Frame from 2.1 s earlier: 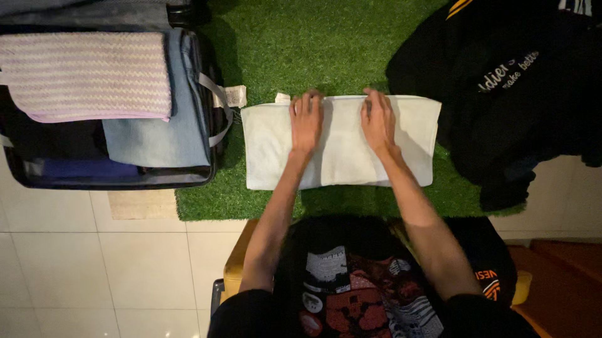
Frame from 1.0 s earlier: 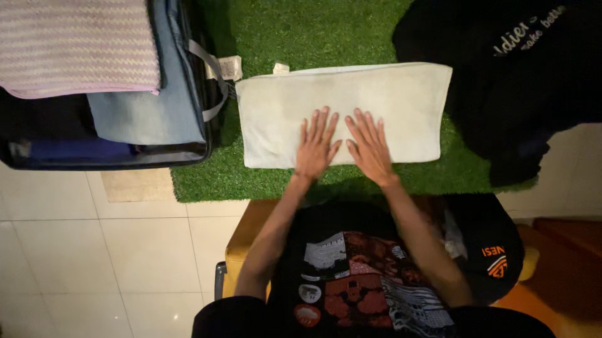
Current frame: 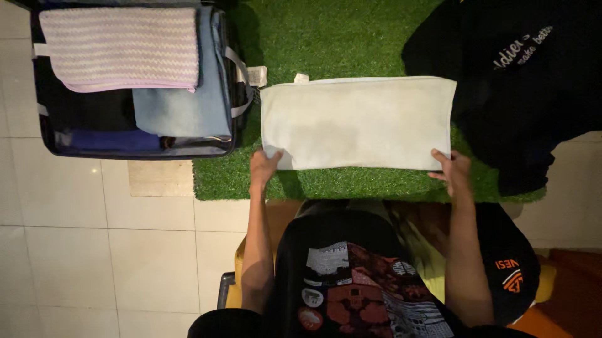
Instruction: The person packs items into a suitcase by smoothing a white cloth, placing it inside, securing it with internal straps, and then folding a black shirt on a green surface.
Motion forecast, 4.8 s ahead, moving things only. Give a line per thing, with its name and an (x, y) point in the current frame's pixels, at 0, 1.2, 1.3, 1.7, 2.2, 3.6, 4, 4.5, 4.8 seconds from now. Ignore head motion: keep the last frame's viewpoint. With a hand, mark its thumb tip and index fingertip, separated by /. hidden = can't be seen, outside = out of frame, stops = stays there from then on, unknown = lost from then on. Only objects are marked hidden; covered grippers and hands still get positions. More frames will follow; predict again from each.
folded white cloth: (357, 123) (358, 138) (358, 138) (352, 143) (356, 142) (341, 142) (336, 142) (351, 145) (309, 120)
left hand: (281, 151)/(271, 157) (330, 149)/(314, 122) (314, 149)/(296, 124) (347, 138)/(339, 112) (301, 122)/(287, 99) (271, 139)/(252, 141) (266, 140)/(258, 137) (259, 138)/(249, 117) (176, 122)/(166, 103)
right hand: (433, 151)/(440, 153) (393, 156)/(410, 132) (412, 157)/(430, 135) (358, 142)/(367, 117) (409, 131)/(424, 109) (409, 155)/(416, 154) (406, 149)/(411, 143) (431, 139)/(441, 118) (421, 113)/(440, 76)

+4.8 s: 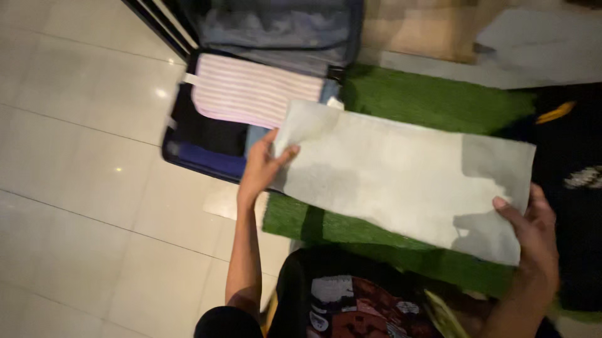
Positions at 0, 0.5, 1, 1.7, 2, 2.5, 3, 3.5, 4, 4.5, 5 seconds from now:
folded white cloth: (400, 178) (300, 115) (302, 126) (303, 136) (301, 129) (305, 129) (304, 126) (305, 126) (302, 128) (300, 132) (294, 131)
left hand: (297, 147)/(292, 132) (216, 95)/(205, 86) (215, 114)/(202, 106) (282, 127)/(277, 99) (384, 166)/(387, 153) (376, 173)/(383, 154) (372, 170)/(383, 167) (372, 175)/(382, 168) (389, 143)/(392, 137) (384, 149)/(390, 135) (377, 137)/(382, 126)
right hand: (493, 200)/(511, 178) (374, 134)/(385, 121) (373, 157)/(391, 148) (385, 175)/(390, 170) (384, 186)/(390, 180) (366, 195)/(374, 179) (359, 200)/(371, 178) (361, 208)/(373, 184) (378, 183)/(379, 177) (376, 176)/(383, 166) (369, 177)/(375, 166)

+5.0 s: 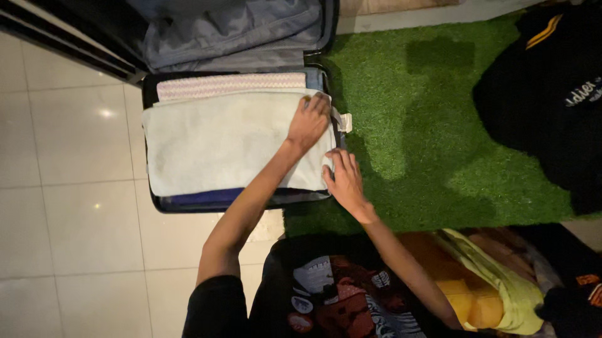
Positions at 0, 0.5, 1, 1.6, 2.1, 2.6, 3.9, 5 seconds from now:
folded white cloth: (238, 142) (226, 143) (231, 143) (268, 143) (279, 142) (284, 139) (300, 144) (300, 144)
gray strap with pronged buckle: (339, 122) (339, 122) hidden hidden hidden hidden (405, 121) (412, 126)
gray strap with socket buckle: hidden hidden hidden hidden (201, 140) (201, 140) (194, 128) (173, 141)
left hand: (324, 120)/(326, 107) (323, 118)/(315, 100) (328, 129)/(324, 102) (303, 145)/(286, 124) (243, 164)/(212, 153) (246, 166)/(214, 155) (191, 136)/(198, 132) (176, 141)/(159, 143)
right hand: (325, 168)/(329, 155) (319, 173)/(322, 156) (316, 184)/(325, 156) (338, 167)/(332, 151) (218, 145)/(206, 129) (219, 139)/(211, 119) (409, 119)/(394, 120) (409, 126)/(415, 124)

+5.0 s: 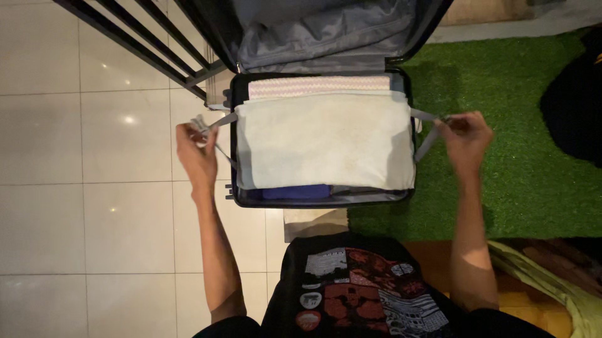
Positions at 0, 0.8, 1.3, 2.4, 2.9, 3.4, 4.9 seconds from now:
gray fabric divider flap: (325, 37) (325, 37) (325, 37) (325, 37) (333, 21) (333, 19) (338, 119)
gray strap with pronged buckle: (440, 122) (402, 123) (401, 119) (425, 118) stops
gray strap with socket buckle: (213, 128) (273, 121) (283, 123) hidden hidden hidden (240, 125)
left hand: (216, 127)/(199, 129) (279, 128)/(278, 117) (293, 130)/(294, 122) (237, 79)/(220, 67) (263, 34)/(246, 32) (267, 53)/(261, 50) (260, 176)/(235, 175)
right hand: (439, 121)/(446, 118) (401, 128)/(397, 120) (397, 119)/(391, 117) (456, 105)/(463, 95) (399, 13)/outside (402, 29)/(414, 17) (413, 168)/(428, 175)

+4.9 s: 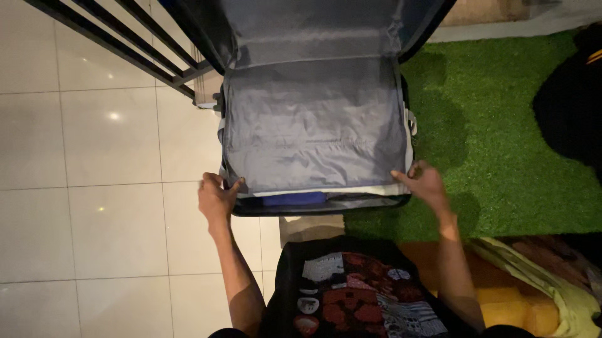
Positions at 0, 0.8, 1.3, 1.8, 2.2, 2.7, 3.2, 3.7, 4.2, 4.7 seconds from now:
gray strap with pronged buckle: (413, 123) (431, 126) (452, 120) (455, 118) (439, 108) (410, 104) (404, 102) (406, 101) (407, 104) (406, 106)
gray strap with socket buckle: (222, 131) (224, 137) (211, 129) (201, 151) (206, 121) (209, 113) (224, 105) (241, 103) (238, 97) (242, 125)
left hand: (243, 182)/(218, 182) (220, 131)/(227, 145) (195, 124)/(203, 124) (197, 149)/(189, 163) (201, 103)/(196, 118) (227, 108)/(209, 113) (231, 101)/(230, 103) (253, 111)/(244, 89) (238, 96)/(237, 91) (232, 105)/(235, 102)
right hand: (397, 171)/(412, 178) (440, 125)/(432, 123) (453, 111)/(463, 121) (455, 111)/(467, 119) (441, 97)/(444, 113) (407, 108)/(409, 108) (397, 108)/(404, 91) (407, 103)/(404, 91) (407, 102)/(402, 102) (405, 104)/(400, 103)

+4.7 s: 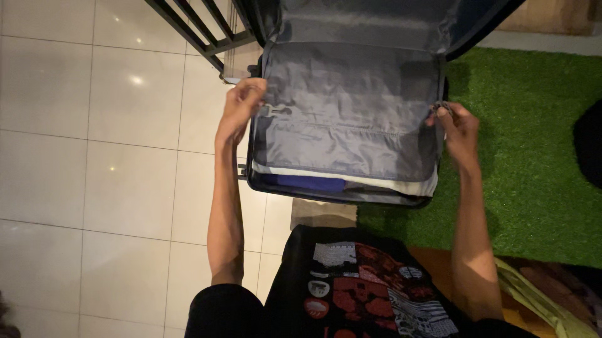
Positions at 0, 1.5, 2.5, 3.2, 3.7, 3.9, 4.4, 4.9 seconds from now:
gray strap with pronged buckle: (439, 112) (385, 118) (384, 124) (396, 130) (393, 134) (392, 129) stops
gray strap with socket buckle: (268, 110) (317, 117) (322, 124) (322, 127) (329, 125) stops
left hand: (262, 88)/(266, 86) (349, 113)/(346, 115) (361, 119)/(359, 116) (354, 147)/(355, 124) (329, 181)/(325, 154) (300, 169)/(302, 159) (279, 172)/(289, 163) (296, 176)/(300, 169)
right hand: (440, 109)/(433, 107) (385, 114)/(380, 110) (373, 121)/(377, 114) (364, 134)/(373, 120) (372, 143)/(382, 130) (381, 182)/(390, 159) (409, 186)/(409, 180) (398, 194)/(397, 185)

